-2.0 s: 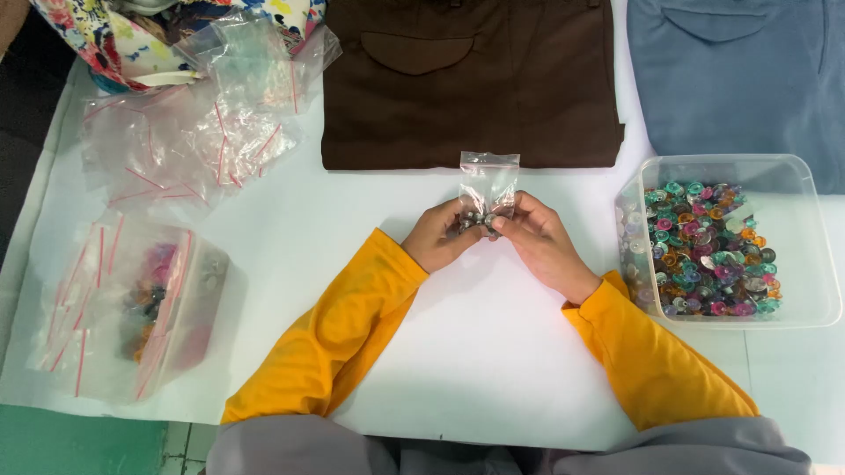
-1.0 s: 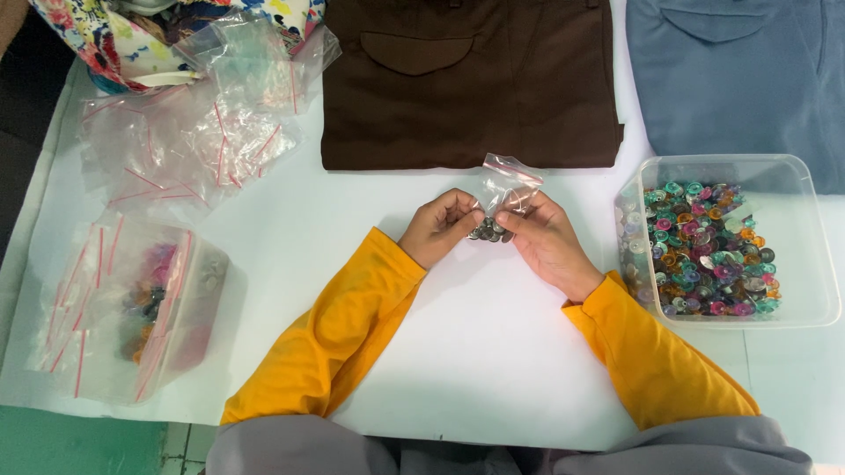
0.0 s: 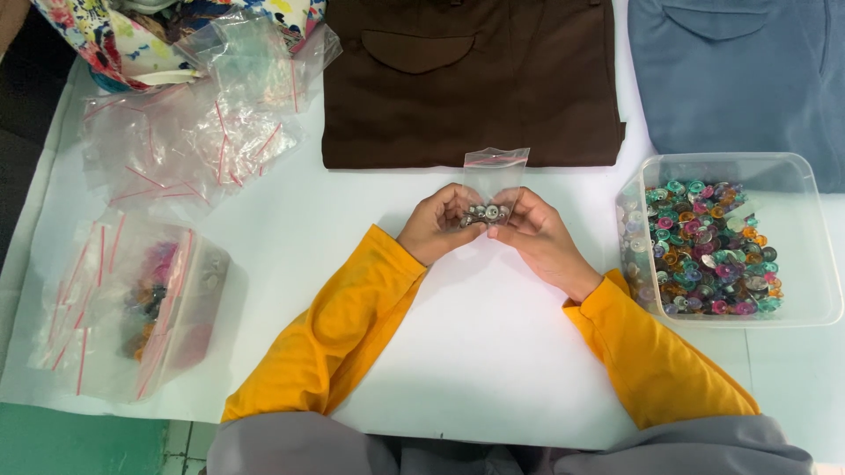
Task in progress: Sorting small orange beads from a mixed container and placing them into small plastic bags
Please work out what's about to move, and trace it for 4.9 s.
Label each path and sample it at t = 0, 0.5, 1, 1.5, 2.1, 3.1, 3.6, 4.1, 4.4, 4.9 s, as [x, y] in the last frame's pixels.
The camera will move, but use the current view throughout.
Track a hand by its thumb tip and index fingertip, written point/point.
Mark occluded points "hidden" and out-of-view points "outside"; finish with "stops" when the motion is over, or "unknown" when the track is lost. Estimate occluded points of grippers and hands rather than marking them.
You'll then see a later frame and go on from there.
small zip bag of dark buttons: [491, 191] [493, 197] [496, 194] [495, 198] [498, 200] [496, 197] [481, 199] [484, 243] [486, 244] [489, 234]
left hand: [484, 228]/[479, 203] [485, 216]/[484, 207] [481, 217]/[482, 205] [481, 223]/[479, 208] [486, 219]/[481, 220] [477, 205]/[480, 211] [482, 216]/[479, 212] [481, 253]/[487, 247] [486, 250]/[485, 244] [468, 207]/[466, 213]
right hand: [488, 233]/[494, 205] [489, 230]/[494, 207] [501, 212]/[499, 199] [494, 219]/[494, 207] [492, 215]/[491, 206] [505, 210]/[503, 202] [505, 217]/[502, 205] [499, 237]/[488, 218] [505, 220]/[497, 210] [511, 204]/[510, 203]

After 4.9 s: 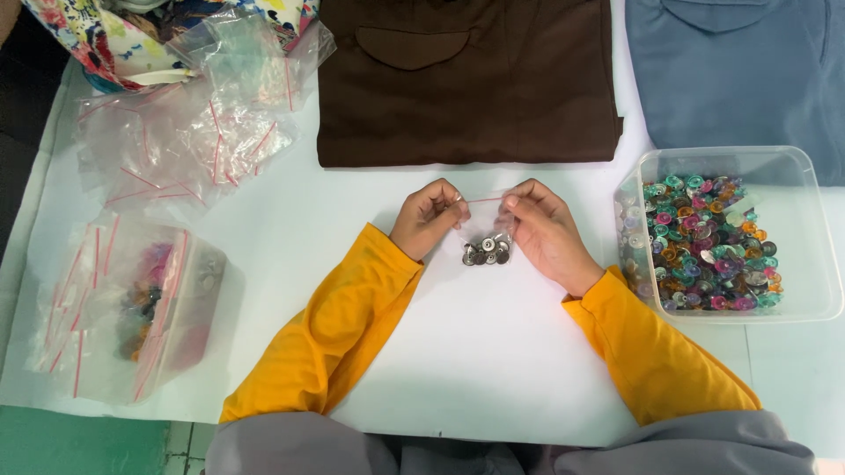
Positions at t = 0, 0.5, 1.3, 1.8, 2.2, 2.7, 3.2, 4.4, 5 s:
small zip bag of dark buttons: [486, 232] [487, 234] [482, 239] [486, 241] [487, 245] [481, 242] [482, 239] [479, 243] [467, 242]
left hand: [465, 205]/[463, 211] [469, 209]/[464, 214] [473, 212]/[463, 216] [482, 219]/[476, 214] [481, 223]/[475, 223] [475, 217]/[474, 209] [471, 210]/[466, 205] [482, 221]/[478, 213] [475, 238]/[462, 214]
right hand: [508, 202]/[507, 200] [508, 203]/[507, 202] [496, 215]/[501, 210] [493, 220]/[498, 213] [487, 224]/[487, 217] [495, 215]/[493, 212] [504, 208]/[502, 211] [488, 221]/[493, 213] [471, 241]/[474, 228]

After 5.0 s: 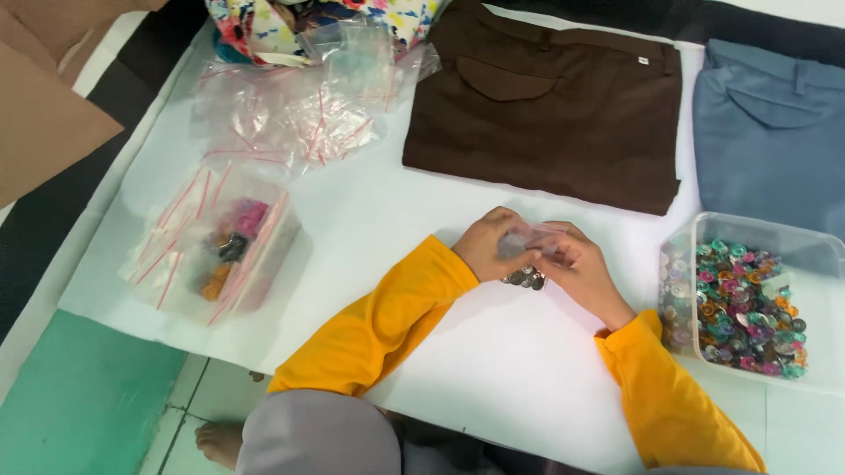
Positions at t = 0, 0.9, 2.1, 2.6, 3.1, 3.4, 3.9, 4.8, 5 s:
small zip bag of dark buttons: [527, 257] [318, 240] [308, 276] [297, 287] [267, 309] [259, 308] [268, 311] [227, 310] [227, 311]
left hand: [534, 255]/[526, 232] [274, 264]/[269, 260] [277, 338]/[251, 316] [269, 347]/[237, 346] [221, 343]/[223, 356] [210, 354]/[226, 349] [209, 339]/[220, 343] [232, 339]/[225, 322] [257, 356]/[193, 307]
right hand: [532, 257]/[536, 246] [315, 244]/[303, 230] [310, 267]/[283, 270] [302, 269]/[280, 279] [273, 291]/[243, 297] [254, 290]/[253, 296] [271, 285]/[253, 308] [226, 314]/[229, 299] [305, 253]/[299, 200]

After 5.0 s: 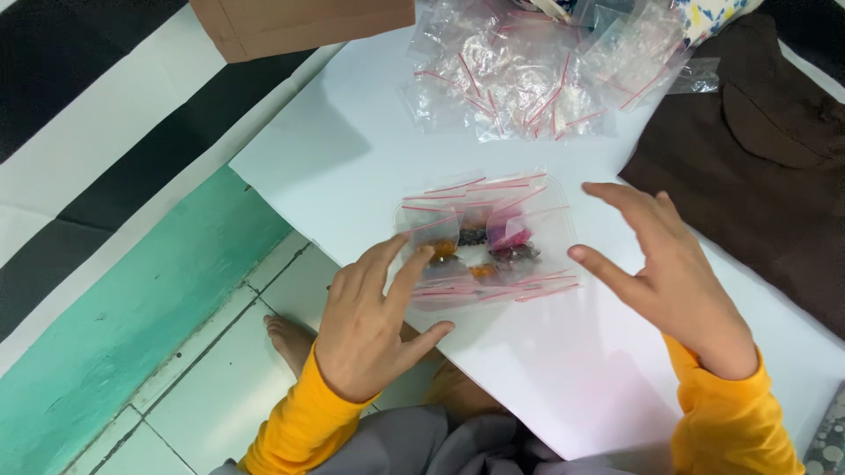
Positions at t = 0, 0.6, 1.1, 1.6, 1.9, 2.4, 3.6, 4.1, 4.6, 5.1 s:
small zip bag of dark buttons: [446, 268] [426, 249] [424, 229] [424, 226] hidden hidden hidden hidden hidden hidden
clear plastic tub of filled zip bags: [486, 245] [461, 216] [449, 189] [442, 180] stops
left hand: [450, 323]/[426, 252] [455, 281]/[359, 199] [454, 258]/[357, 192] [497, 313]/[455, 272] [564, 290]/[562, 238] [703, 390]/[723, 343] outside outside outside [841, 433]/outside
right hand: [576, 254]/[584, 191] [605, 205]/[523, 176] [583, 159]/[508, 134] [525, 227]/[524, 206] [591, 279]/[592, 252] [738, 400]/[752, 377] outside outside outside outside

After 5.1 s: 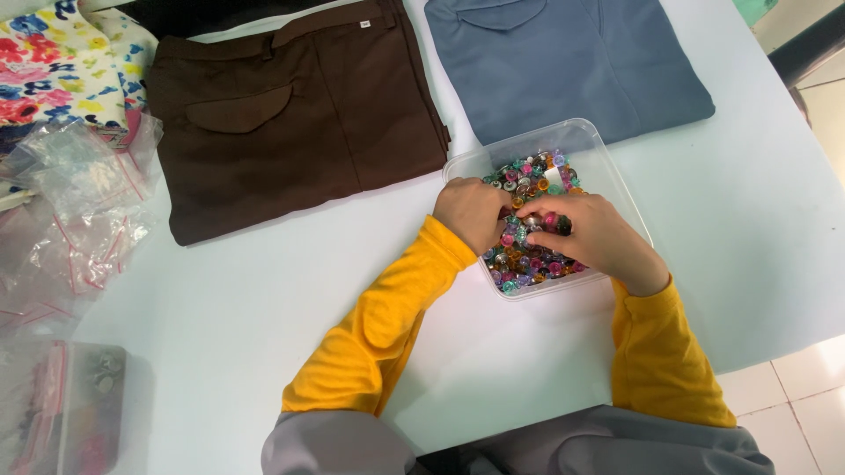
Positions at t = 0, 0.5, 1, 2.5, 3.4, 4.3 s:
left hand: [503, 224]/[505, 209] [517, 206]/[504, 186] [505, 236]/[503, 200] [514, 217]/[509, 206] [498, 224]/[505, 212] [512, 199]/[519, 184]
right hand: [532, 238]/[525, 213] [545, 195]/[533, 167] [534, 233]/[524, 202] [535, 218]/[524, 189] [526, 241]/[517, 191] [556, 199]/[534, 181]

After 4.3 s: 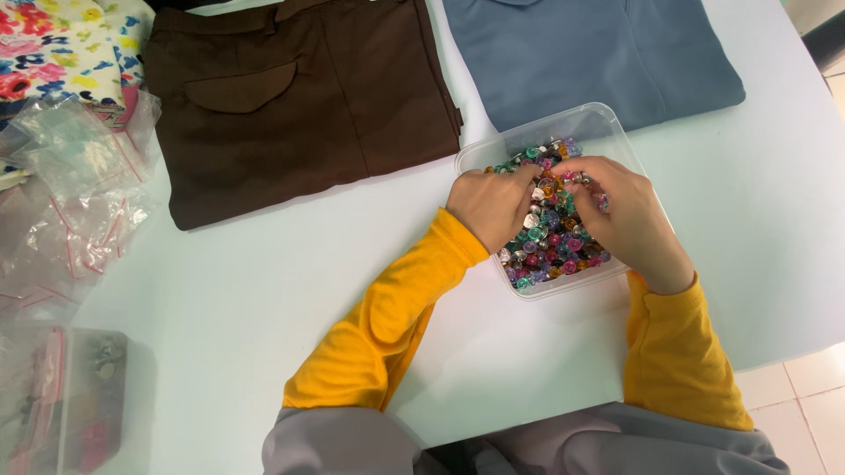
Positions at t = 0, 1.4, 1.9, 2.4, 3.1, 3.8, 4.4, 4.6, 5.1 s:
small orange bead: hidden [392, 295] [376, 246] [388, 243] [390, 238] stops
small orange bead: hidden hidden hidden hidden [336, 255] [356, 248] stops
left hand: [527, 188]/[535, 173] [377, 256]/[381, 251] [340, 259]/[341, 253] [346, 256]/[341, 252] [351, 263]/[340, 238] [356, 256]/[352, 244] [359, 257]/[349, 238] [356, 257]/[347, 237] [432, 267]/[428, 244]
right hand: [576, 189]/[553, 169] [388, 304]/[377, 294] [371, 252]/[362, 244] [382, 251]/[371, 243] [387, 246]/[375, 236] [381, 247]/[374, 233] [381, 247]/[375, 232] [380, 250]/[375, 226] [482, 239]/[451, 238]

